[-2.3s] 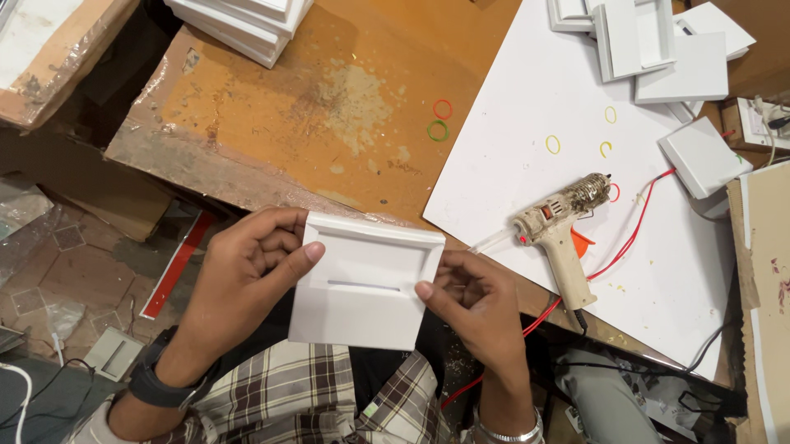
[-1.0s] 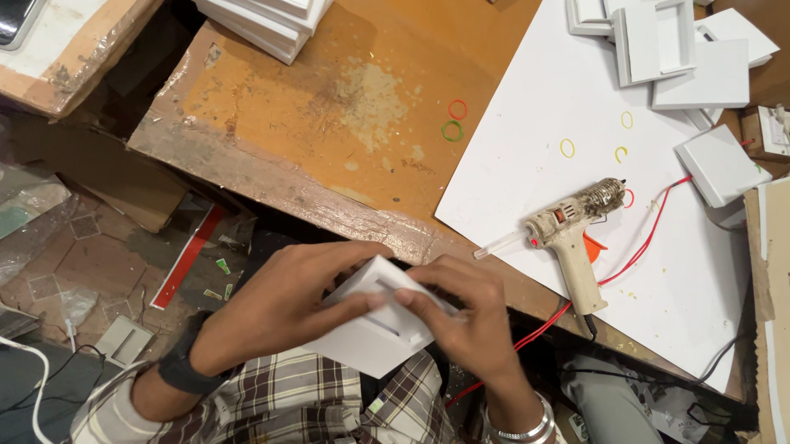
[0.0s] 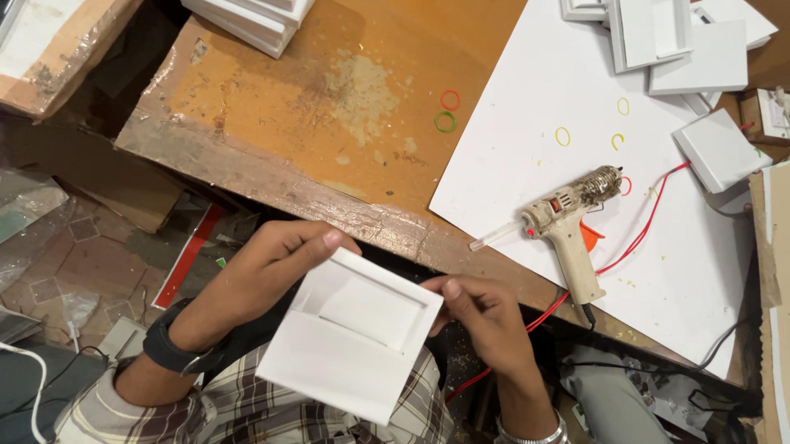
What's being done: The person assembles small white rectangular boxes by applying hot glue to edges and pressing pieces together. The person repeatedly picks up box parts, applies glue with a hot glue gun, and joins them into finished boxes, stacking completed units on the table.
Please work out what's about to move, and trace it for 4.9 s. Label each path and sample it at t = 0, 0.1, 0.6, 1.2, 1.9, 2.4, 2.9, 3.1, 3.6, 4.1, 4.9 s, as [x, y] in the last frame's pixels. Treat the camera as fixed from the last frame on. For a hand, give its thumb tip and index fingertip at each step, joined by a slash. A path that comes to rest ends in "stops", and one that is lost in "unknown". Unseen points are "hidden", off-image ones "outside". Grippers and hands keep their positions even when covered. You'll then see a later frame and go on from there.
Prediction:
white rectangular box: [352, 333] [350, 330] [352, 325] [348, 304] [376, 292] [363, 291] [373, 300] [373, 306] [382, 305] [373, 322] [385, 327]
left hand: [333, 239]/[354, 266] [331, 234]/[351, 261] [331, 238]/[350, 256] [314, 221]/[337, 238] [332, 257]/[357, 246] [304, 249]/[337, 240] [323, 285]/[342, 254] [329, 289]/[346, 259] [329, 296]/[340, 268] [383, 345]/[377, 300] [386, 348]/[375, 325]
right hand: [446, 288]/[422, 291] [460, 277]/[427, 286] [438, 289]/[415, 294] [472, 285]/[471, 308] [438, 295]/[423, 292] [476, 290]/[475, 309] [451, 295]/[457, 266] [456, 296]/[452, 280] [426, 321]/[441, 295] [403, 340]/[424, 311] [450, 345]/[469, 329]

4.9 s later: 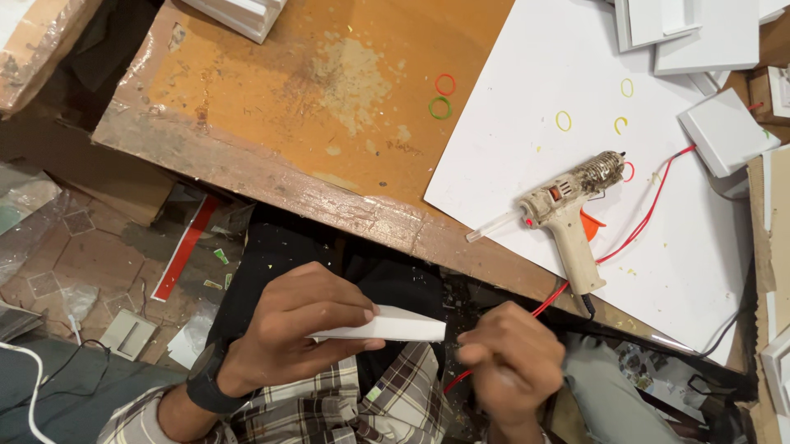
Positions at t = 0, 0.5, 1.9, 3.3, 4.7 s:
white rectangular box: [378, 326] [387, 337] [356, 334] [360, 306] [380, 301]
left hand: [378, 348]/[367, 324] [379, 354]/[377, 332] [329, 256]/[355, 232] [325, 259]/[338, 227] [356, 281]/[361, 235]
right hand: [445, 344]/[466, 326] [396, 349]/[401, 317] [507, 272]/[503, 291] [404, 314]/[419, 256] [428, 294]/[413, 294]

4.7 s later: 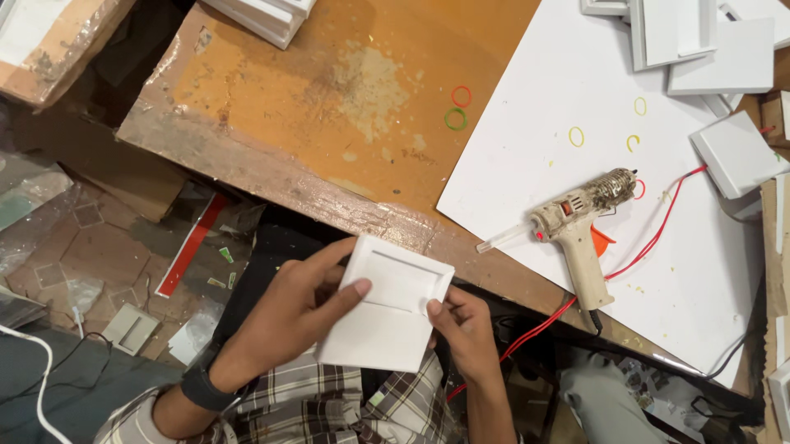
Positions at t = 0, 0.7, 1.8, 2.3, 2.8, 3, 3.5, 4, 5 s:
white rectangular box: [388, 305] [376, 317] [357, 309] [329, 274] [331, 242] [337, 235] [376, 265] [359, 190] outside
left hand: [367, 284]/[372, 239] [348, 265]/[353, 273] [324, 258]/[334, 266] [267, 228]/[294, 232] [261, 237]/[271, 187] [262, 242]/[268, 192] [311, 273]/[320, 233] [309, 226]/[297, 177] [463, 333]/[450, 320]
right hand: [434, 300]/[418, 299] [436, 318]/[420, 312] [408, 318]/[410, 328] [438, 282]/[423, 289] [393, 271]/[389, 252] [389, 273]/[404, 229] [430, 268]/[435, 251] [397, 288]/[410, 236] outside

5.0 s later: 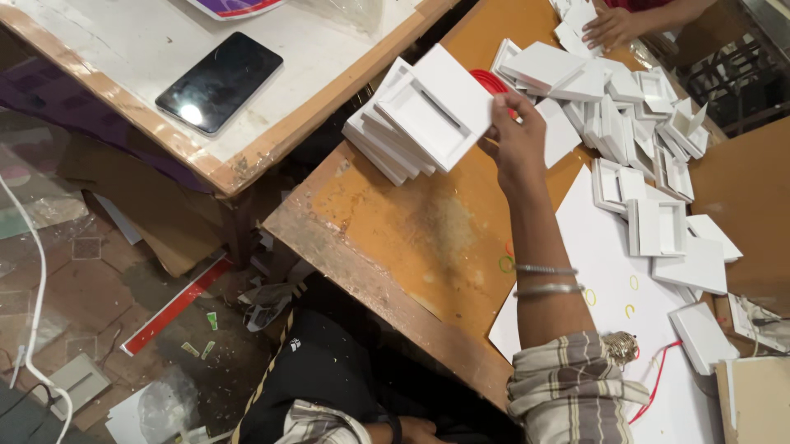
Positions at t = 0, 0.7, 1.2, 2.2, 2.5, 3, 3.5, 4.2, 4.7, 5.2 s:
white rectangular box: [436, 107] [407, 98] stops
white rectangular box: [657, 228] [657, 228] [657, 228] [657, 228] [657, 228] [657, 228] [657, 228] [611, 213] [491, 383] [507, 402]
left hand: outside/[428, 431] outside/[425, 428] outside/[416, 408] [449, 441]/[415, 409] outside/[423, 427] outside/[420, 422] [446, 426]/[424, 391] [456, 355]/[443, 332] [447, 402]/[455, 374] [462, 382]/[465, 353]
right hand: [497, 96]/[490, 97] [468, 219]/[501, 194] [460, 212]/[495, 188] [458, 210]/[491, 192] [456, 214]/[487, 197] [452, 213]/[487, 197] [519, 204]/[541, 183] [587, 241]/[613, 224] [500, 405]/[522, 374] [513, 430]/[506, 403]

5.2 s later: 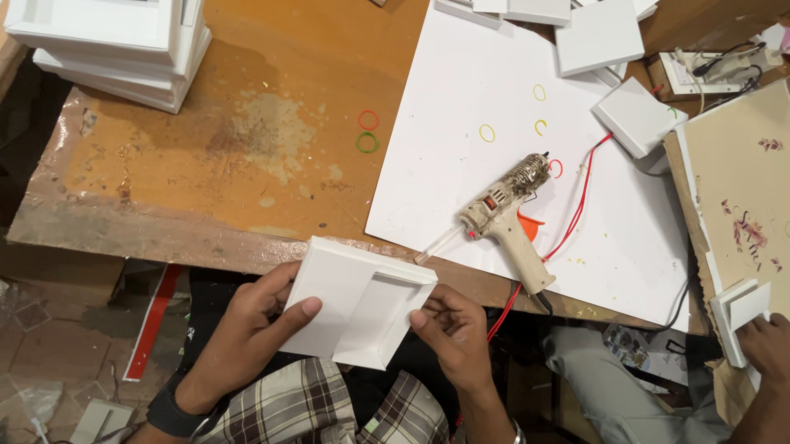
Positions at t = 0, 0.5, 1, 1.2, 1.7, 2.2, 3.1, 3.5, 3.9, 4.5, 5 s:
white rectangular box: [358, 305] [370, 276] [309, 227] [300, 221] [273, 208] [275, 206] [274, 206] [279, 207] [285, 211] stops
beige hot glue gun: [502, 206] [502, 206] [502, 206] [507, 204] [479, 297] [405, 314] [392, 327] [512, 279] [453, 311] [433, 302] [397, 333]
left hand: [319, 301]/[329, 264] [321, 304]/[319, 257] [241, 219]/[218, 177] [255, 225]/[233, 191] [304, 261]/[299, 251] [300, 258]/[302, 253] [299, 256]/[302, 253] [277, 267]/[277, 242] [333, 242]/[326, 246] stops
right hand: [415, 314]/[409, 287] [433, 267]/[426, 260] [473, 255]/[520, 225] [485, 235]/[526, 210] [468, 337]/[451, 303] [404, 355]/[385, 329] [390, 370]/[370, 351] [489, 311]/[481, 272] [447, 348]/[429, 312] [424, 340]/[406, 322] [393, 371]/[375, 351]

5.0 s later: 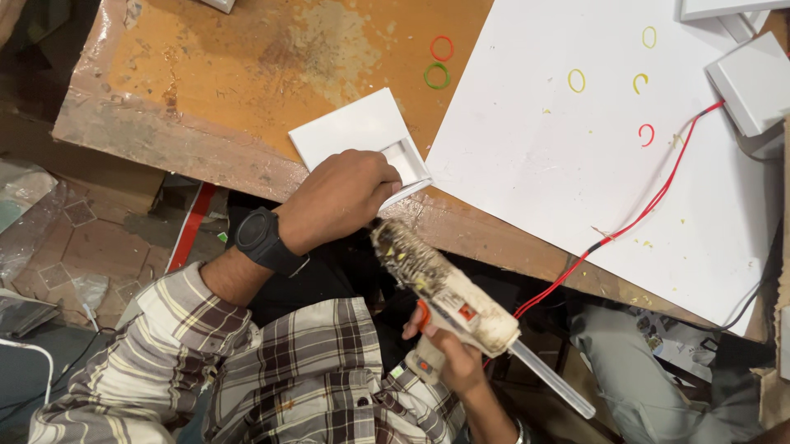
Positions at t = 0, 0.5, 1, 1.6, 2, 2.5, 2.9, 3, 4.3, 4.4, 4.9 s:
white rectangular box: [360, 152] [364, 159] [343, 150] [346, 154] [347, 156] [340, 160] [351, 176] [347, 186] [379, 272] [381, 279] [378, 281]
beige hot glue gun: [447, 296] [589, 275] [512, 285] [472, 270] [451, 287] [611, 254] [604, 165] [596, 174] stops
left hand: [397, 187]/[387, 193] [342, 219]/[357, 194] [391, 190]/[387, 186] [387, 186]/[385, 186] [382, 188]/[384, 189] [369, 175]/[380, 158] [361, 126]/[358, 105] [368, 139]/[364, 118] [393, 263]/[392, 228] [394, 265]/[393, 232] [393, 270]/[392, 240]
right hand: [433, 331]/[417, 309] [562, 301]/[548, 266] [490, 313]/[476, 283] [453, 302]/[443, 278] [433, 315]/[420, 293] [577, 272]/[569, 250] [555, 203]/[582, 158] [520, 200]/[537, 161] [426, 250]/[443, 223] [428, 254]/[443, 228] [427, 260]/[437, 233]

